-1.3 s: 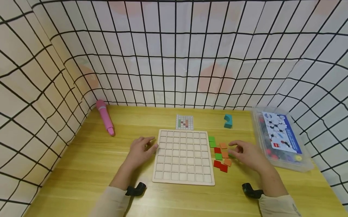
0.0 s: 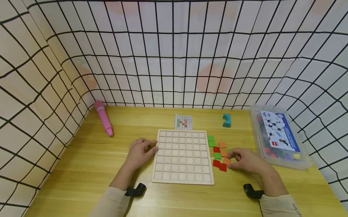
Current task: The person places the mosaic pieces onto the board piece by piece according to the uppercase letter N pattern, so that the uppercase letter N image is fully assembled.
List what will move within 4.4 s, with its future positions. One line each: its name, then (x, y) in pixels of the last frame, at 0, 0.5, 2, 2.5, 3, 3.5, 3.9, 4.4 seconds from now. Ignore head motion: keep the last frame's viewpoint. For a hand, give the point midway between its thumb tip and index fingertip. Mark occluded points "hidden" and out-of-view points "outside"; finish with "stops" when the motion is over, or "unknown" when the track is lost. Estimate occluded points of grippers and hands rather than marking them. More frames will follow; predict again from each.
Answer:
orange square tile: (226, 161) (226, 161) (209, 148) (197, 146) (191, 146) stops
right hand: (229, 162) (229, 162) (211, 149) (199, 146) (193, 146) (192, 145) (192, 146) (203, 141)

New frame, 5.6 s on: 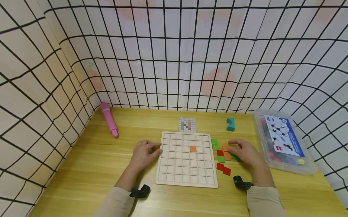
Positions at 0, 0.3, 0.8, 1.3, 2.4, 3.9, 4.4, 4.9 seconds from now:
orange square tile: (226, 148) (226, 148) (226, 148) (226, 148) (225, 147) (197, 153) (195, 155) (193, 155)
right hand: (229, 145) (230, 147) (229, 148) (229, 148) (229, 147) (201, 154) (199, 156) (197, 156)

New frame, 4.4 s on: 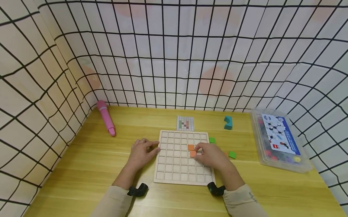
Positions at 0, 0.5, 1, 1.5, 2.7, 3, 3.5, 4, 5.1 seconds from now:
right hand: (197, 154) (195, 154) (196, 153) (207, 145) (228, 150) (228, 154) stops

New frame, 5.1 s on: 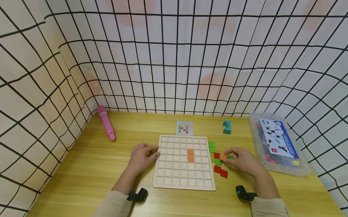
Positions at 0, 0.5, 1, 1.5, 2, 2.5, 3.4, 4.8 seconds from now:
orange square tile: (223, 157) (216, 157) (210, 160) (201, 163) (194, 166) (192, 166) stops
right hand: (225, 158) (218, 158) (211, 160) (203, 164) (196, 167) (195, 166) (205, 161) (227, 175)

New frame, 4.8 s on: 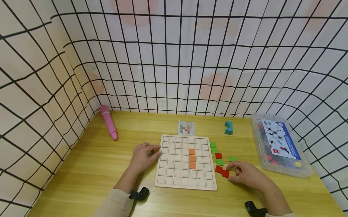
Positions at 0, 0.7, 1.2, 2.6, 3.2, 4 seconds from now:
red square tile: (226, 174) (225, 174) (223, 171) (195, 173) stops
right hand: (229, 175) (228, 175) (226, 172) (199, 174) (196, 174) (209, 169)

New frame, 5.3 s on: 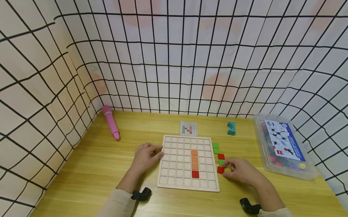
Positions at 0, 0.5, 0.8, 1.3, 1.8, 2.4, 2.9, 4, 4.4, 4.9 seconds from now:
red square tile: (221, 170) (221, 170) (221, 168) (214, 167) (204, 167) (195, 167) (190, 167) stops
right hand: (225, 171) (225, 171) (224, 170) (217, 168) (208, 168) (199, 168) (194, 167) (197, 165) (208, 161) (217, 157)

